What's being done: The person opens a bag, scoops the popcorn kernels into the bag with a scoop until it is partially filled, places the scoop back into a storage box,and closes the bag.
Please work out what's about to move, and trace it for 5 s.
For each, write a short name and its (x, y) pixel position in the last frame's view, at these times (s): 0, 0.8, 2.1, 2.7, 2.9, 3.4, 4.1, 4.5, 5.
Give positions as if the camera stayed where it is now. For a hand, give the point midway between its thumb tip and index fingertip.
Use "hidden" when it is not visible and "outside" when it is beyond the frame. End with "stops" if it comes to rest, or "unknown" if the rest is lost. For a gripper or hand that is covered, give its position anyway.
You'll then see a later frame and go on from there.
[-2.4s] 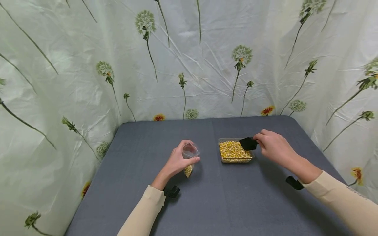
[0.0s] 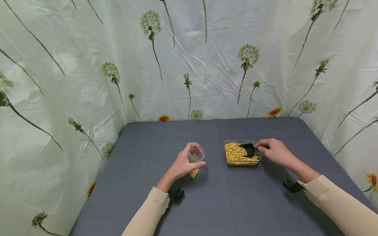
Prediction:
black plastic scoop: (249, 149) (251, 149) (250, 147) (247, 144) (244, 143) (235, 141) (219, 143) (210, 145) (205, 147)
right hand: (257, 148) (260, 148) (262, 148) (259, 144) (255, 143) (246, 140) (231, 141) (220, 143) (215, 144)

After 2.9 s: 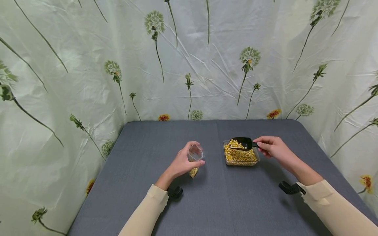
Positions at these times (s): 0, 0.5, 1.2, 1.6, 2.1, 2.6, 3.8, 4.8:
black plastic scoop: (243, 144) (235, 142) (220, 142) (210, 145) (206, 147) (203, 147) stops
right hand: (255, 143) (246, 141) (231, 141) (221, 143) (215, 144) (212, 143) (206, 147) (207, 148)

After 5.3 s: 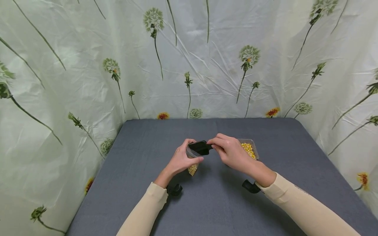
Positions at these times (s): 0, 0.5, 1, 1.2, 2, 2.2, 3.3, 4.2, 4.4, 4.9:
black plastic scoop: (201, 147) (205, 146) (212, 143) (216, 142) (232, 144) (234, 145) (251, 148) (255, 148) (254, 148) (253, 150)
right hand: (208, 146) (213, 145) (221, 143) (225, 142) (240, 143) (243, 145) (257, 146) (257, 141) (256, 142) (255, 145)

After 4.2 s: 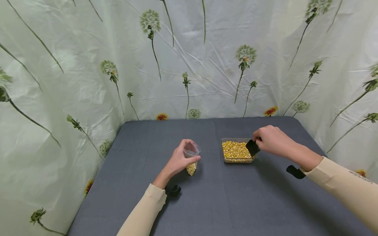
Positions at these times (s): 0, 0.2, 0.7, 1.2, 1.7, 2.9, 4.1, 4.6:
black plastic scoop: (253, 147) (252, 147) (251, 149) (249, 151) (248, 152) (248, 148) (243, 143) (235, 141)
right hand: (254, 141) (254, 142) (253, 145) (255, 148) (257, 153) (263, 152) (257, 146) (249, 143)

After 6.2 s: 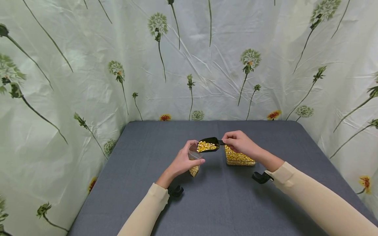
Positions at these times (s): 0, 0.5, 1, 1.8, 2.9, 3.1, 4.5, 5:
black plastic scoop: (210, 144) (206, 146) (205, 146) stops
right hand: (222, 143) (217, 143) (216, 143) (215, 143) (214, 144) (213, 144) (211, 146) (211, 146)

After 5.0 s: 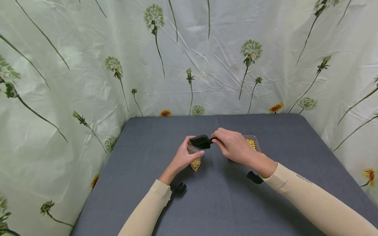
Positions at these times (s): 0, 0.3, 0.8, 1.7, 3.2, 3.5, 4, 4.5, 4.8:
black plastic scoop: (202, 142) (202, 141) (205, 141) (240, 137) (256, 140) (254, 140) (252, 143) stops
right hand: (210, 142) (211, 141) (216, 141) (250, 137) (260, 137) (259, 136) (259, 143) (260, 146) (259, 148)

